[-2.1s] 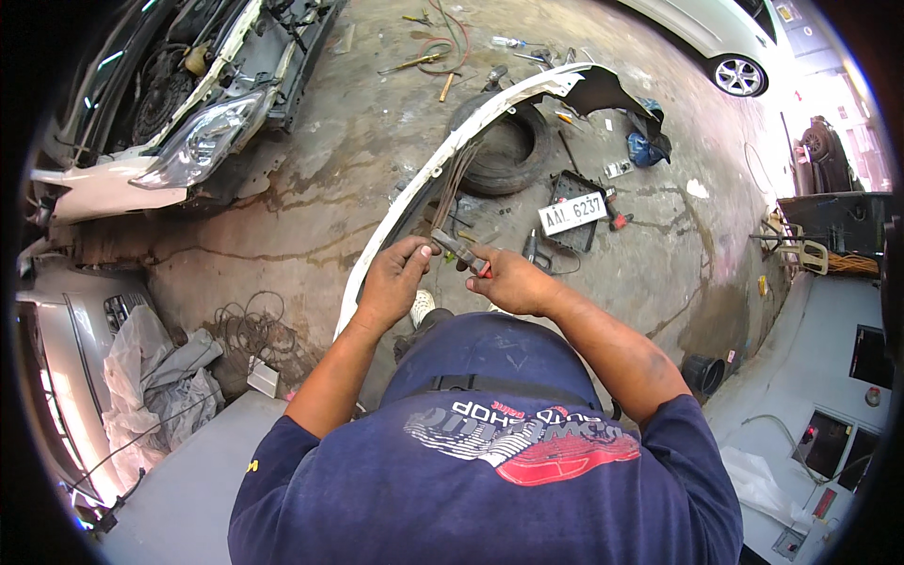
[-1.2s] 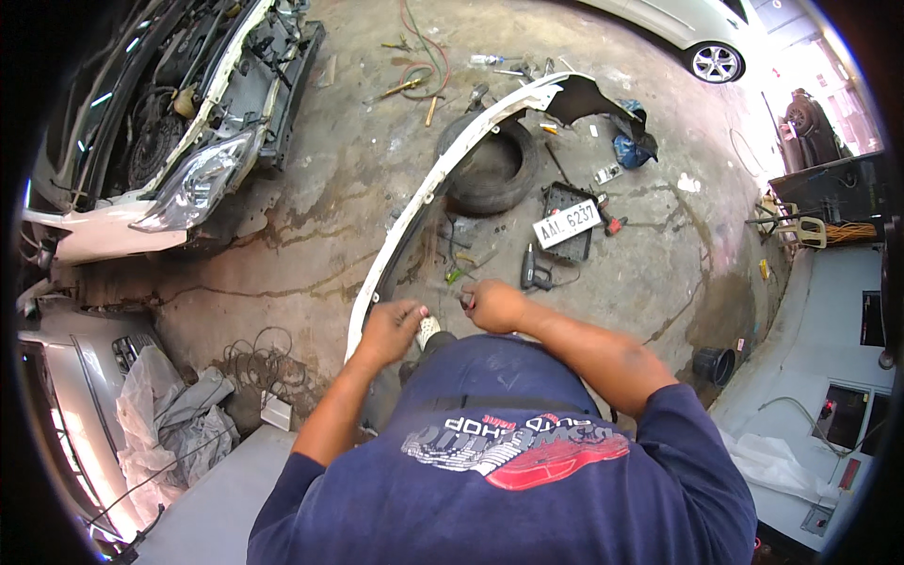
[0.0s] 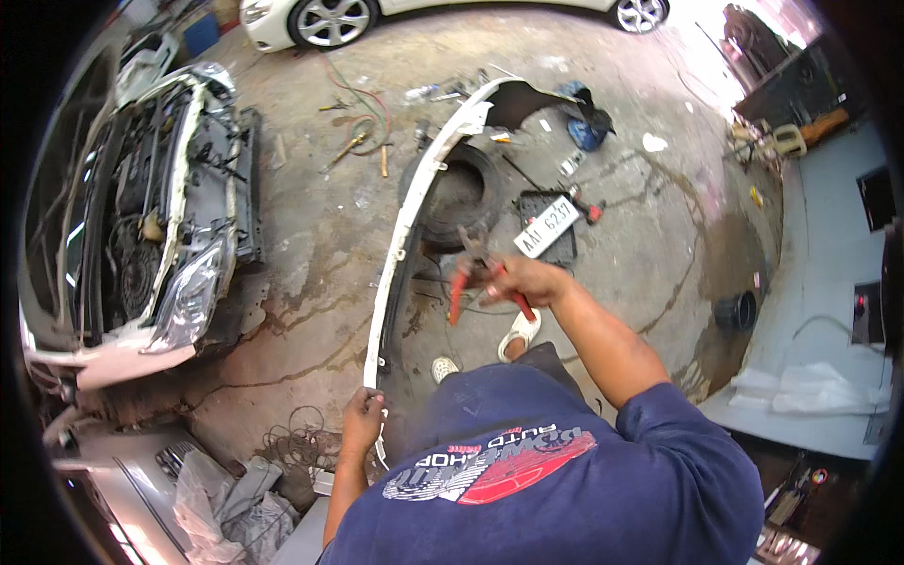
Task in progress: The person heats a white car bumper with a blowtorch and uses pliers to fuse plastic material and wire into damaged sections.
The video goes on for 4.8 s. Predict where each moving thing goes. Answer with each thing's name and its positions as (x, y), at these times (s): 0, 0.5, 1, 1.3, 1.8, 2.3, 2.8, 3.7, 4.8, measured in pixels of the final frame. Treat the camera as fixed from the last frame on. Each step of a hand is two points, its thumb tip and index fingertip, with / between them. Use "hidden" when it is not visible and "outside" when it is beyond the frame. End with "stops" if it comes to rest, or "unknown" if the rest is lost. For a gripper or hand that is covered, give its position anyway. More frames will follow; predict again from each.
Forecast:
red-handled pliers: (483, 271) (637, 334) (618, 321) (616, 305) (575, 255) (532, 220) (463, 180) (467, 157) (479, 161)
white car bumper: (414, 205) (414, 205) (414, 205) (414, 205) (414, 205) (414, 205) (377, 182) (428, 198) (447, 186)
left hand: (378, 398)/(379, 395) (410, 309)/(416, 306) (434, 251)/(423, 240) (434, 195)/(424, 185) (438, 139)/(421, 122) (467, 137)/(442, 109) (449, 143)/(428, 135) (475, 167)/(429, 146) (490, 166)/(443, 141)
right hand: (492, 290)/(469, 267) (629, 336)/(626, 325) (609, 319)/(606, 315) (610, 305)/(608, 301) (570, 260)/(565, 251) (532, 222)/(527, 221) (475, 188)/(457, 183) (479, 160)/(460, 158) (490, 160)/(470, 163)

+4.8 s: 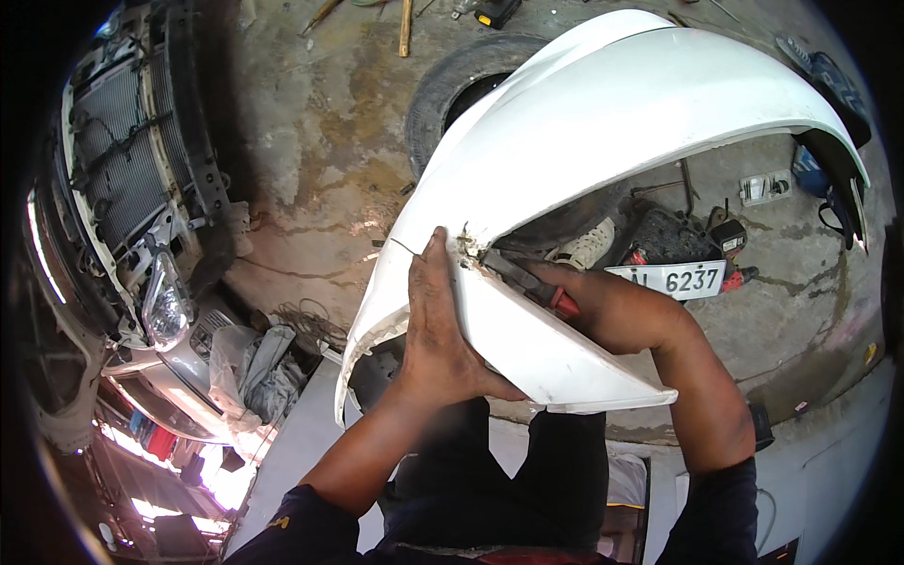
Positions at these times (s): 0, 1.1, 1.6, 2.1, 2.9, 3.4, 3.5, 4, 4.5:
red-handled pliers: (542, 290) (569, 293) (692, 370) (448, 510) (404, 501) (392, 501) (394, 498) (417, 493) (432, 488)
white car bumper: (487, 191) (499, 181) (478, 156) stops
short thin wire piece: (403, 246) (413, 249) (386, 360) (364, 495) (338, 483) (338, 478) (339, 475) (368, 473) hidden
left hand: (529, 393)/(435, 239) (525, 394)/(441, 243) (374, 407)/(372, 363) (354, 510)/(367, 481) (329, 496)/(340, 472) (333, 490)/(342, 476) (335, 489)/(344, 475) (358, 487)/(367, 478) (372, 470)/(379, 469)
right hand: (561, 332)/(522, 267) (576, 338)/(557, 269) (664, 413)/(690, 338) (448, 527)/(437, 480) (401, 512)/(386, 474) (392, 510)/(371, 474) (393, 507)/(373, 472) (416, 505)/(402, 466) (443, 490)/(414, 458)

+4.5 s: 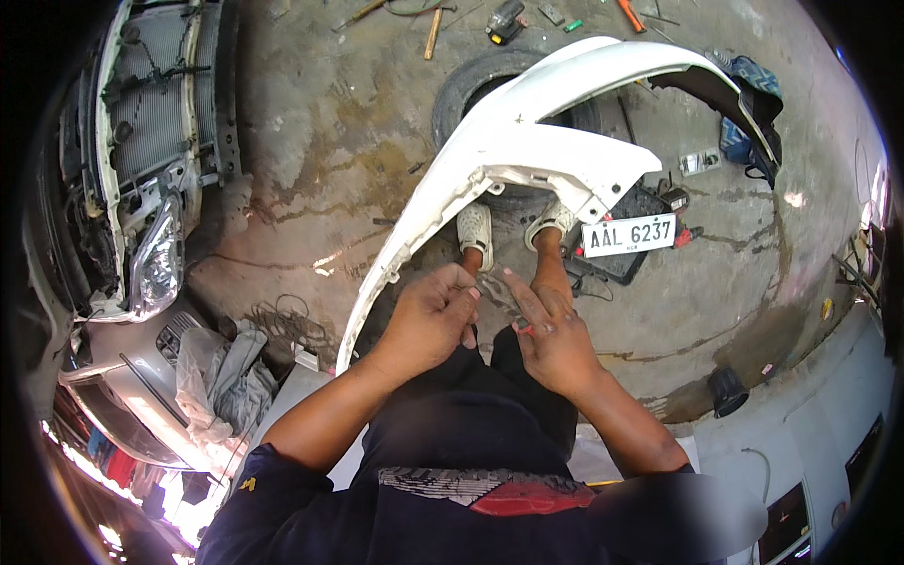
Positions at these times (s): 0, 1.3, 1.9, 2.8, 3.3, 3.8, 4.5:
red-handled pliers: (520, 319) (563, 154) (546, 149) (559, 153) (557, 145) (568, 152) (566, 147)
white car bumper: (506, 113) (506, 113) (506, 113) (515, 116) (513, 120) (518, 133) (519, 133)
short thin wire piece: hidden (515, 138) (517, 136) (521, 132) (519, 136) (524, 143) (534, 136)
left hand: (474, 291)/(475, 298) (517, 123)/(510, 126) (522, 128)/(516, 130) (511, 126)/(512, 123) (515, 201)/(510, 114) (528, 210)/(522, 127) (536, 204)/(528, 138)
right hand: (524, 331)/(512, 273) (557, 165)/(553, 151) (539, 155)/(542, 131) (543, 153)/(546, 138) (541, 147)/(542, 133) (548, 149)/(550, 138) (546, 144)/(536, 145)

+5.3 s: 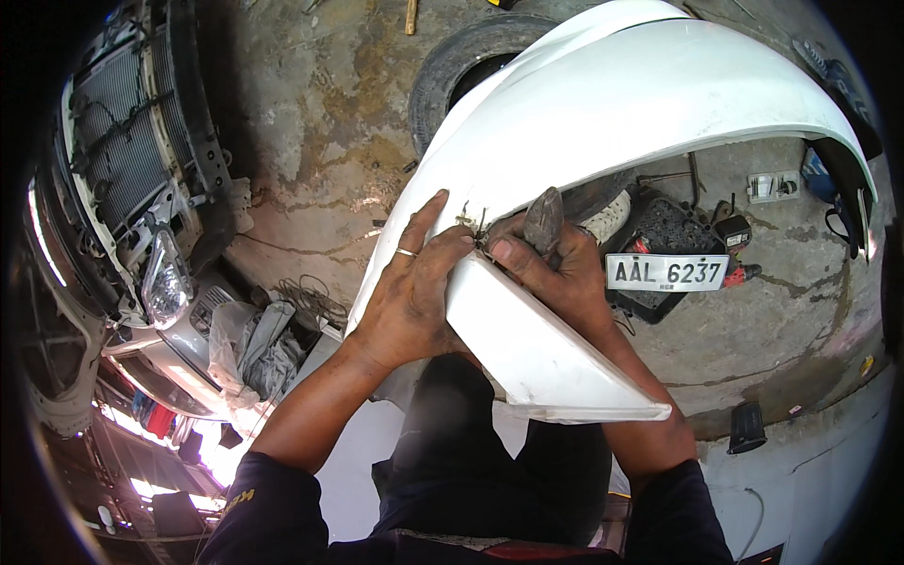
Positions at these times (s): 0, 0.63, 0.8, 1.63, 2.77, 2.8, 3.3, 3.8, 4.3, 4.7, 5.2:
red-handled pliers: (544, 229) (548, 221) (552, 236) (492, 270) (538, 264) (542, 265) (517, 251) (515, 251) (518, 237) (526, 240) (542, 231)
white car bumper: (497, 169) (501, 166) (500, 168) (490, 153) (475, 166) (475, 167) (494, 153) (485, 159) (471, 152) (483, 155) (500, 147)
left hand: (489, 338)/(474, 237) (478, 329)/(486, 242) (478, 320)/(486, 245) (480, 309)/(484, 247) (480, 307)/(482, 248) (481, 308)/(484, 250) (500, 323)/(505, 251) (485, 333)/(485, 254) (486, 331)/(453, 217) (485, 314)/(469, 234) (474, 312)/(472, 230)
right hand: (498, 246)/(495, 240) (493, 256)/(497, 245) (522, 272)/(532, 238) (525, 269)/(492, 229) (593, 318)/(561, 271) (594, 315)/(562, 270) (545, 283)/(524, 238) (552, 271)/(518, 243) (556, 260)/(513, 227) (547, 268)/(505, 249) (563, 267)/(518, 234)

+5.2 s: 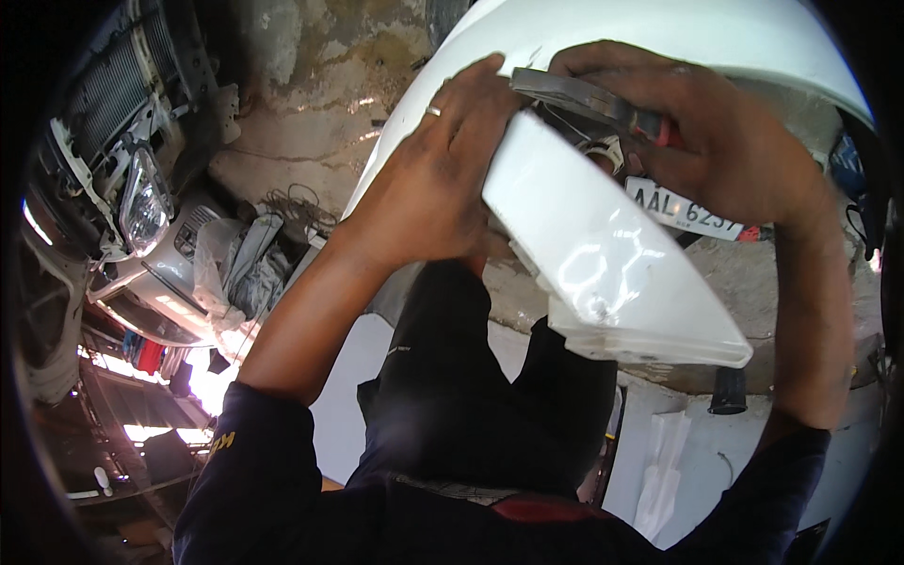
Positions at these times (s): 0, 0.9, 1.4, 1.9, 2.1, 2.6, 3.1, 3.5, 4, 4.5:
red-handled pliers: (610, 107) (688, 91) (645, 118) (494, 298) (416, 389) (384, 402) (420, 347) (393, 347) (382, 363) (393, 356)
white car bumper: (530, 42) (531, 21) stops
short thin wire piece: hidden outside (542, 132) (204, 372) (165, 416) (292, 382) (346, 336) hidden hidden hidden
left hand: (502, 203)/(516, 98) (442, 12)/(473, 13) (279, 94)/(322, 80) (151, 418)/(265, 467) (163, 403)/(240, 443) (239, 434)/(280, 429) (296, 382)/(319, 387) (321, 375)/(321, 367) (312, 385)/(311, 382) (315, 380)/(318, 376)
right hand: (630, 155)/(580, 106) (687, 152)/outside unknown

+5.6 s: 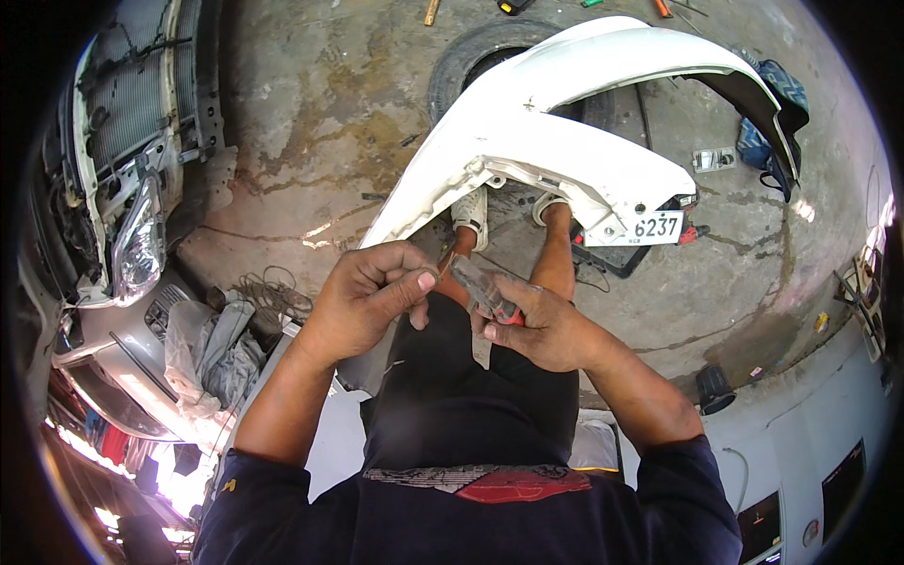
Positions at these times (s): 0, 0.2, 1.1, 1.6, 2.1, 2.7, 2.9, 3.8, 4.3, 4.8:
red-handled pliers: (490, 297) (488, 295) (498, 356) (586, 282) (603, 245) (611, 237) (608, 233) (547, 140) (569, 130) (556, 130)
short thin wire piece: (444, 267) (444, 270) (453, 311) (492, 201) (521, 117) hidden hidden hidden hidden hidden
left hand: (433, 278)/(435, 283) (434, 281)/(437, 284) (447, 301)/(445, 311) (488, 143)/(487, 151) (520, 109)/(510, 116) (515, 123)/(510, 126) (512, 125)/(504, 129) (532, 132)/(515, 135) (531, 129)/(523, 134) (521, 117)/(514, 124)
right hand: (487, 329)/(476, 311) (483, 327)/(475, 308) (481, 361)/(465, 345) (583, 295)/(577, 279) (603, 266)/(597, 248) (612, 256)/(605, 238) (607, 250)/(601, 232) (525, 139)/(519, 139) (548, 134)/(537, 145) (540, 135)/(531, 138)

